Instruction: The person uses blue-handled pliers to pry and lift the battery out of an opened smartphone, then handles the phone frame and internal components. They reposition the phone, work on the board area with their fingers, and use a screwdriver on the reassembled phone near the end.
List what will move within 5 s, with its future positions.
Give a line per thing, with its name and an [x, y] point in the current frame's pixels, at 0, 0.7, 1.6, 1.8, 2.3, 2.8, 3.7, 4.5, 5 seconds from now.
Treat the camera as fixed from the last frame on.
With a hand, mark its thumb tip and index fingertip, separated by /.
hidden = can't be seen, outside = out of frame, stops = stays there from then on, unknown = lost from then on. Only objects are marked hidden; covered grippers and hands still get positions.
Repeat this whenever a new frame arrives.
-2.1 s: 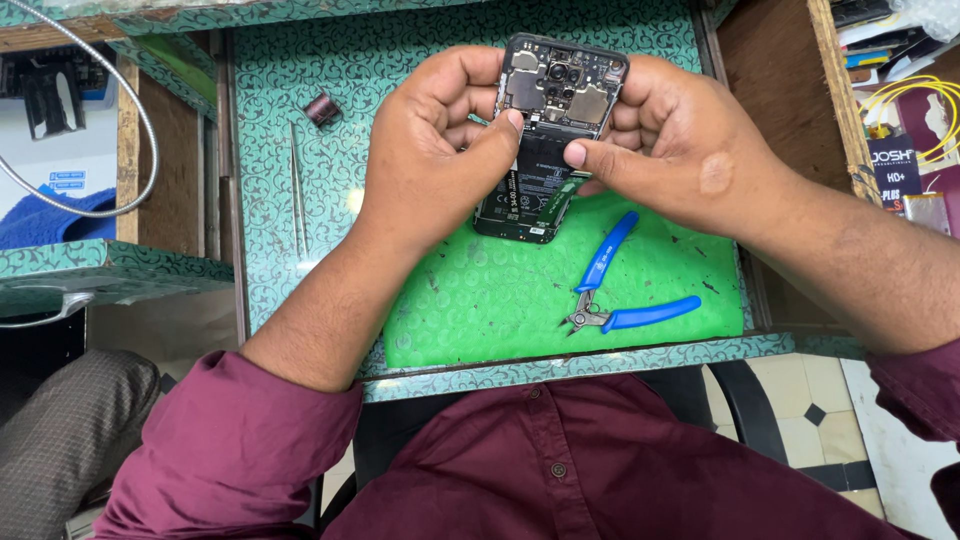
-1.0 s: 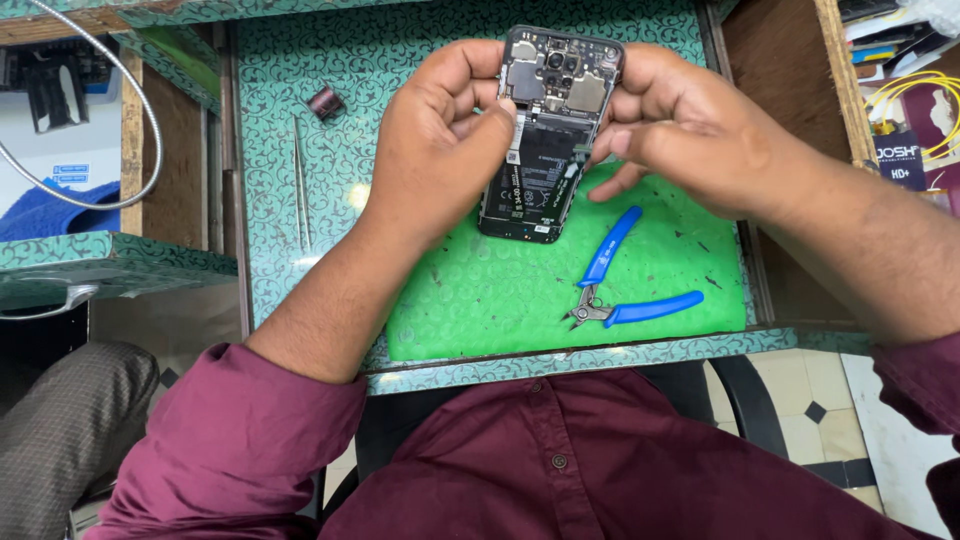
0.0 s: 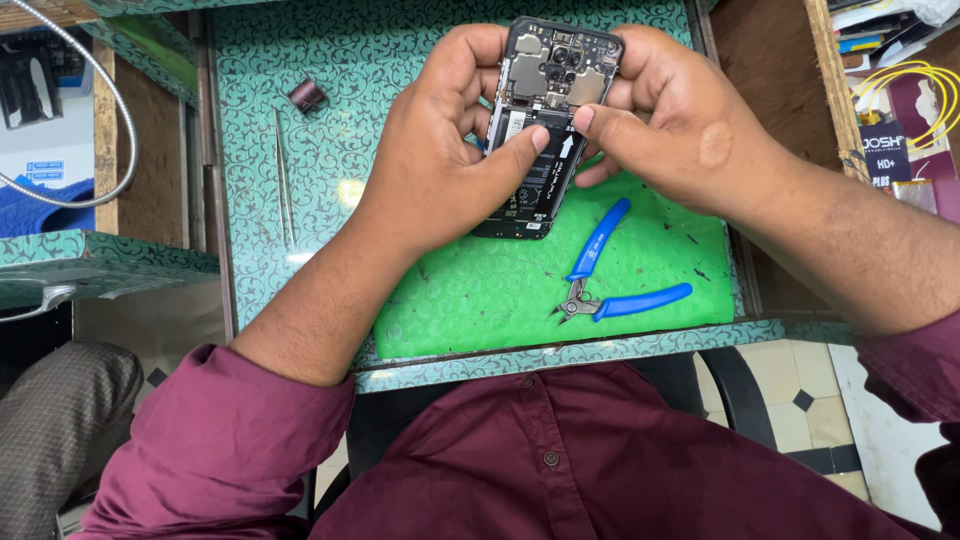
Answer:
opened smartphone: [543, 129] [545, 132] [540, 135] [538, 136] [536, 143] [530, 151] [531, 152] [515, 144] [458, 199]
left hand: [533, 130]/[522, 49] [540, 137]/[527, 47] [531, 112]/[523, 50] [531, 112]/[526, 53] [541, 116]/[533, 69] [544, 118]/[543, 67] [540, 140]/[537, 65] [509, 106]/[502, 32] [477, 156]/[508, 85]
right hand: [581, 120]/[566, 71] [580, 119]/[570, 86] [577, 128]/[579, 98] [579, 128]/[581, 99] [589, 130]/[588, 99] [603, 134]/[604, 106] [576, 149]/[577, 104] [585, 141]/[572, 97] [637, 273]/[615, 246]

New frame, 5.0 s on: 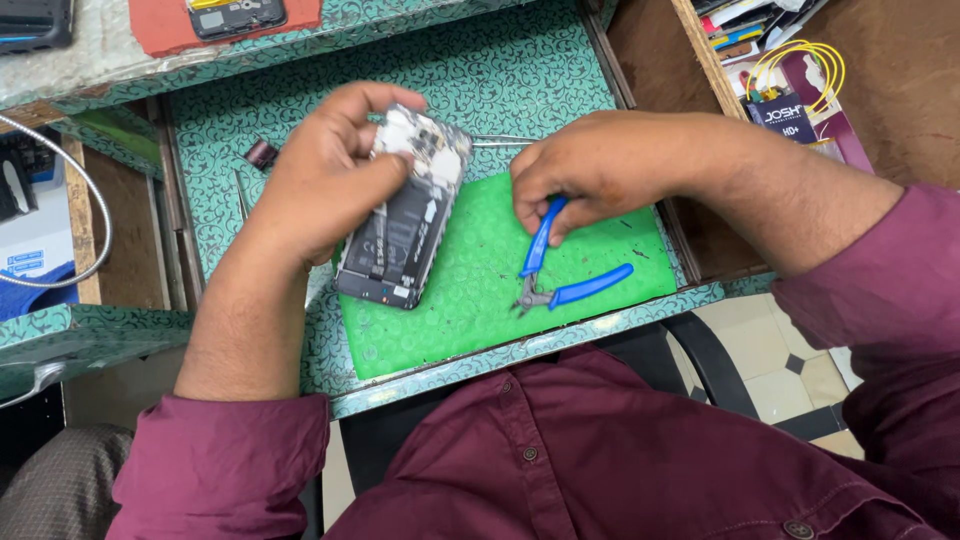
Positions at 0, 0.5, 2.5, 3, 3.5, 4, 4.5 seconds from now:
opened smartphone: [405, 207] [453, 236] [494, 285] [507, 279] stops
blue-handled pliers: [554, 273] hidden [533, 93] stops
screwdriver with round blue cap: hidden hidden [419, 164] [419, 164] [422, 182] [330, 125] [340, 124]
blue phone back cover: hidden hidden hidden hidden hidden [476, 206] [451, 196]
black motherboard cover plate: hidden hidden hidden hidden hidden [473, 204] [448, 201]
left hand: [403, 161]/[419, 101] [436, 200]/[444, 142] [458, 290]/[441, 215] [409, 193]/[394, 119] [421, 215]/[421, 168] [333, 156]/[310, 115] [365, 143]/[335, 120]

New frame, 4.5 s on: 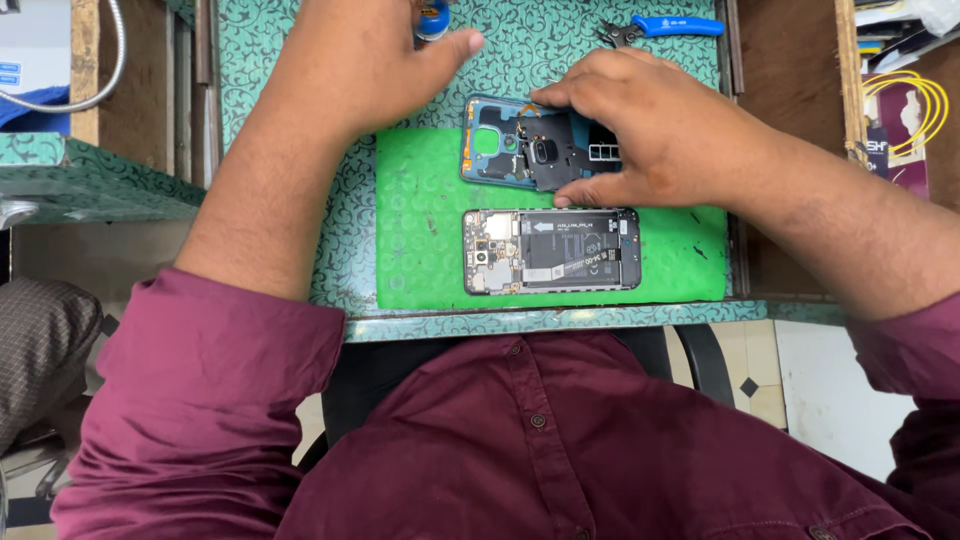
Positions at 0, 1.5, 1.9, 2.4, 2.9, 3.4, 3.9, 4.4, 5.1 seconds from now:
blue phone back cover: [555, 145] [562, 143] [562, 144] [568, 154] [580, 156] stops
black motherboard cover plate: [549, 150] [561, 144] [562, 146] [568, 157] [579, 159] stops
tiny front camera module: hidden hidden hidden [530, 150] [515, 209] [515, 216] stops
left hand: [468, 51]/[438, 10] [506, 122]/[504, 106] [503, 141]/[514, 127] [510, 152]/[516, 133] [494, 209]/[496, 194] [501, 215]/[497, 202] stops
right hand: [567, 206]/[538, 100] [582, 189]/[566, 109] [579, 189]/[561, 107] [588, 204]/[569, 117] [596, 202]/[580, 116] stops

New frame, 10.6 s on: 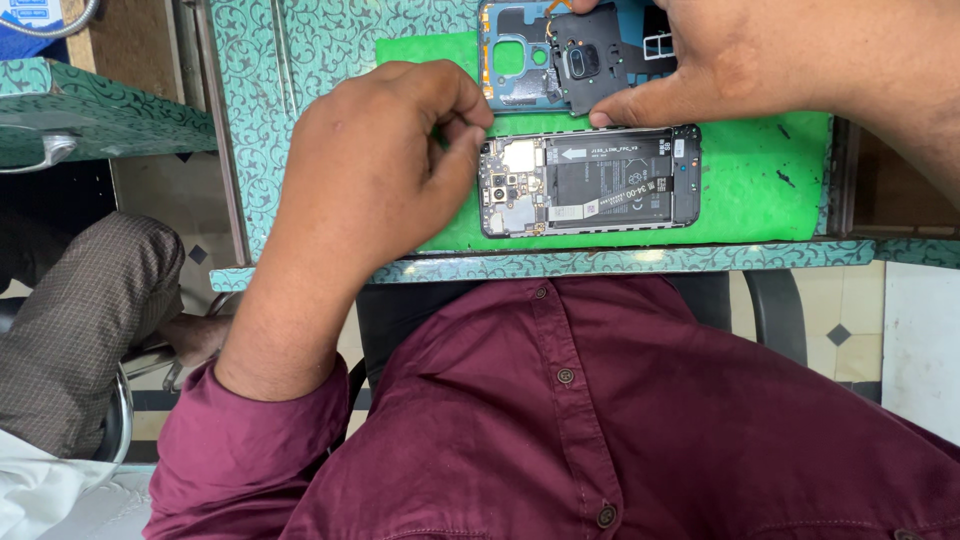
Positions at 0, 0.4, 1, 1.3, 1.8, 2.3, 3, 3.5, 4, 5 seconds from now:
blue phone back cover: [586, 56] [588, 56] [590, 57] [592, 59] [595, 56] [606, 56] [491, 64] stops
black motherboard cover plate: [586, 60] [588, 60] [589, 59] [590, 61] [637, 26] [624, 52] [638, 45] [638, 45] [638, 45] hidden
small metal bracket: hidden hidden hidden hidden [563, 93] [571, 90] [584, 86] [571, 85] [549, 93] [479, 127]
left hand: [473, 135]/[475, 121] [480, 146]/[471, 129] [471, 140]/[472, 128] [458, 100]/[461, 88] [537, 78]/[535, 58] [568, 89]/[545, 83] [568, 75]/[551, 78] [557, 88]/[533, 70] [516, 98]/[500, 75] [465, 127]/[450, 117]

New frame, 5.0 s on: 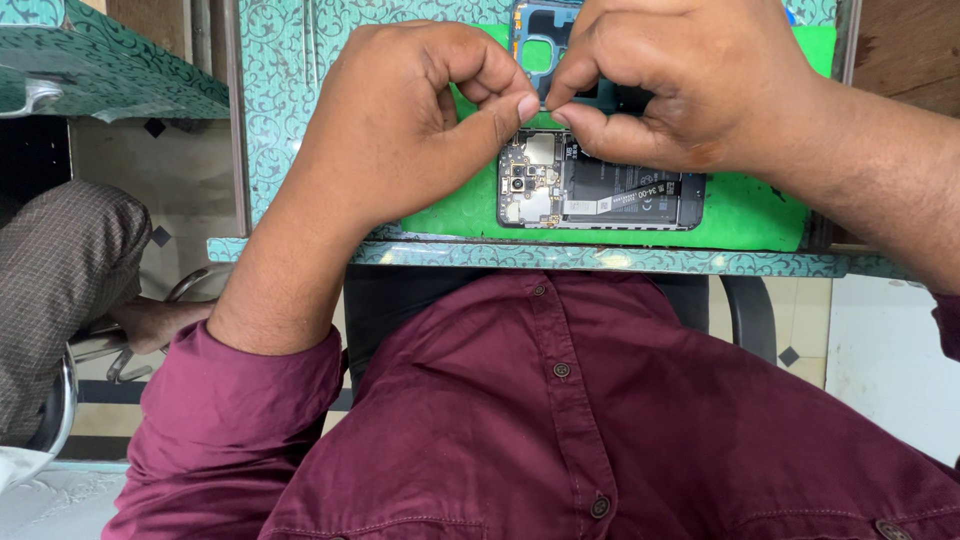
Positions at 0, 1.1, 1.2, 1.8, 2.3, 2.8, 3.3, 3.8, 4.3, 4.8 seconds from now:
small metal bracket: [543, 106] [523, 135] stops
left hand: [530, 105]/[514, 95] [513, 141]/[496, 130] [514, 143]/[497, 131] [516, 143]/[498, 136] [513, 142]/[498, 136] stops
right hand: [566, 120]/[575, 93] [571, 147]/[552, 135] [571, 149]/[552, 137] [570, 167]/[557, 152] [569, 162]/[542, 151] [575, 151]/[553, 133] [567, 157]/[554, 136] [557, 158]/[568, 144] [573, 155]/[553, 132] [564, 158]/[558, 142]

